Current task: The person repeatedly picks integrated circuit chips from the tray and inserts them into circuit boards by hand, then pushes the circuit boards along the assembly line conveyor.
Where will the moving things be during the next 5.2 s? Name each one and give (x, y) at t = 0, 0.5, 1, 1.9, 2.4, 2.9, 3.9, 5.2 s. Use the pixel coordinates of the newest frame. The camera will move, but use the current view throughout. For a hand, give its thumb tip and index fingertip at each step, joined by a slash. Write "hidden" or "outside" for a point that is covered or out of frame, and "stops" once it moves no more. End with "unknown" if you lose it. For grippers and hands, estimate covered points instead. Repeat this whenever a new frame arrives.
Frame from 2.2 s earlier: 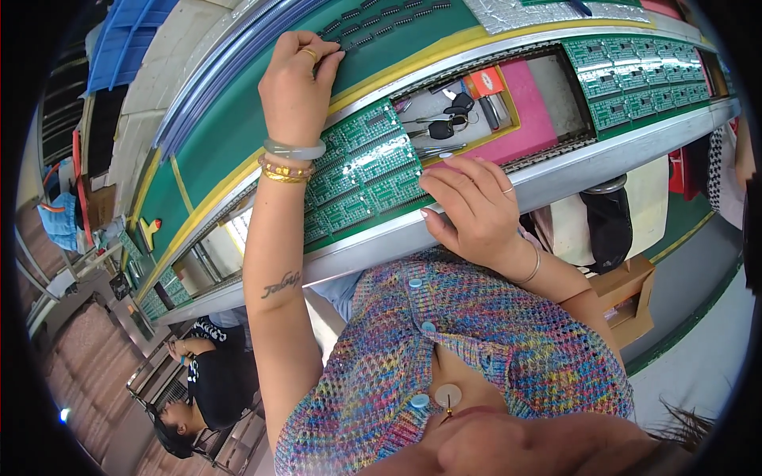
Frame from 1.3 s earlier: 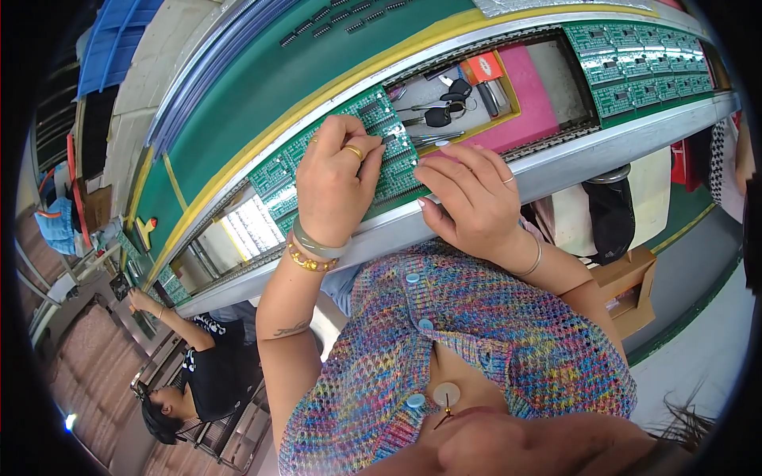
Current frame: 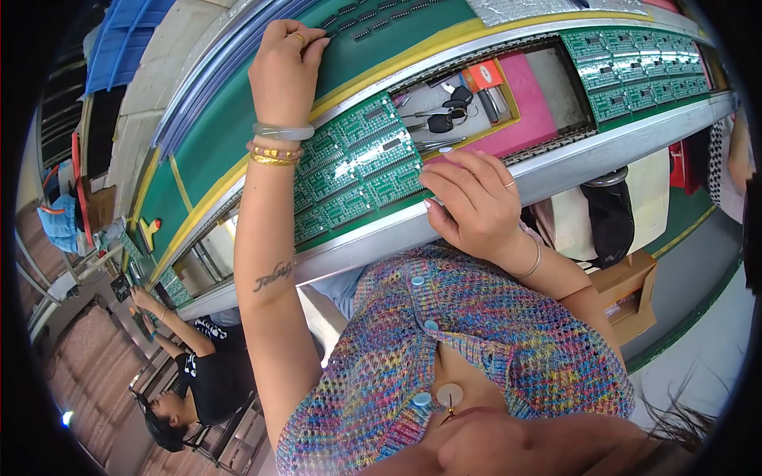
black IC chip: (331, 36) (406, 176) (411, 175) (405, 177) stops
black IC chip: (299, 43) (299, 43) (299, 43) (299, 43) (314, 102) (327, 142) (335, 134) (335, 134)
black IC chip: (315, 31) (315, 31) (315, 31) (315, 31) (315, 31) (315, 31) (319, 30) (345, 167)
left hand: (326, 39)/(319, 34) (400, 185)/(397, 177) (403, 186)/(403, 179) (318, 78)/(320, 60) (312, 102)/(306, 95) (327, 149)/(320, 144) (315, 34)/(308, 27) (343, 179)/(339, 171)
right hand: (436, 198)/(430, 177) (442, 213)/(433, 204) unknown

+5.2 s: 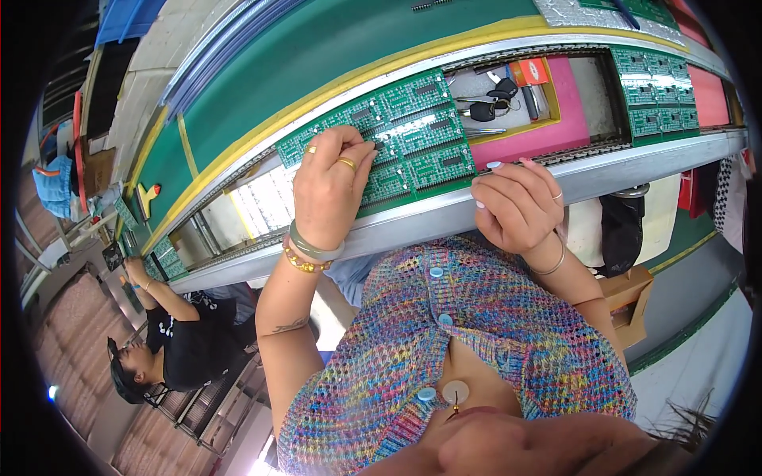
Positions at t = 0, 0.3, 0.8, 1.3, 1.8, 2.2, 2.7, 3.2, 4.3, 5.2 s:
green circuit board panel: (377, 148) (377, 148) (377, 148) (377, 148) (377, 148) (377, 148) (377, 148) (389, 143) (481, 115) (481, 115)
black IC chip: (376, 145) (372, 143) (490, 110) stops
black IC chip: hidden hidden (425, 7) (419, 5) (405, 177) (403, 175) (501, 147) stops
left hand: (372, 158)/(369, 148) (373, 185)/(376, 149) (405, 32)/(406, 15) (416, 5)/(411, 2) (398, 185)/(396, 177) (394, 183)/(395, 173) (378, 184)/(390, 163) (293, 192)/(298, 171) (398, 104)/(395, 96) (409, 103)/(404, 98)

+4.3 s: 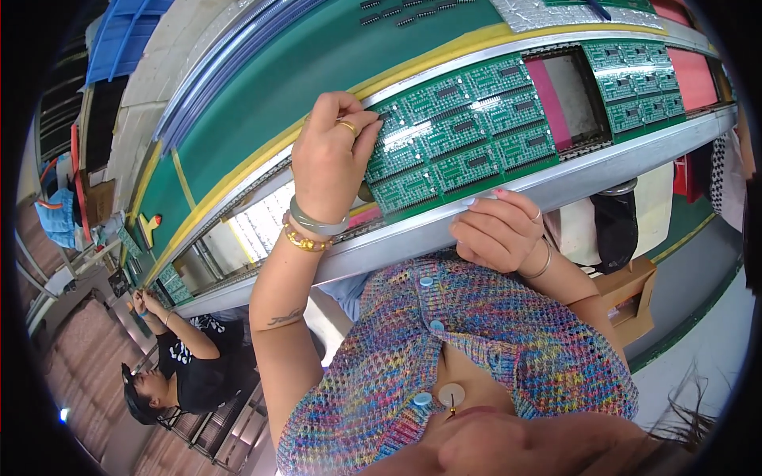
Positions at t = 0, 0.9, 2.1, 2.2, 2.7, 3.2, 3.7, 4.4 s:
black IC chip: hidden hidden hidden hidden hidden hidden (405, 24) (417, 177)
left hand: (376, 128)/(372, 121) (387, 126)/(381, 122) (394, 153)/(392, 144) (397, 165)/(393, 156) (395, 166)/(392, 158) (392, 162)/(394, 151) (398, 35)/(390, 25) (409, 184)/(412, 174)

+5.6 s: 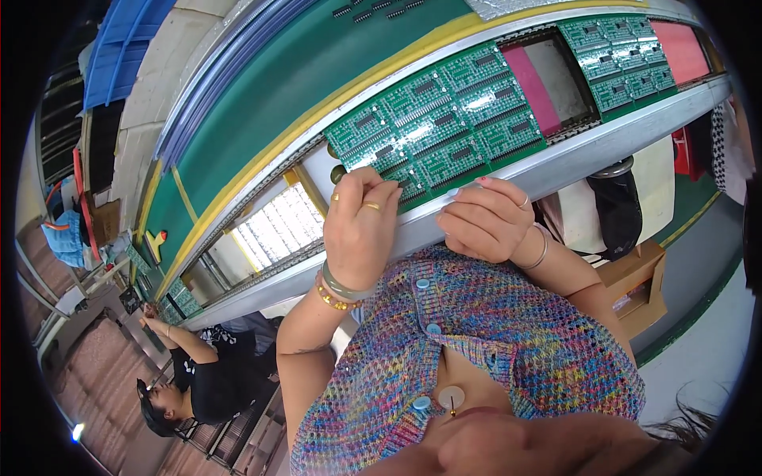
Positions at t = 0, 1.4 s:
black IC chip: (401, 184) (381, 175)
left hand: (398, 194)/(395, 185) (319, 191)/(331, 167)

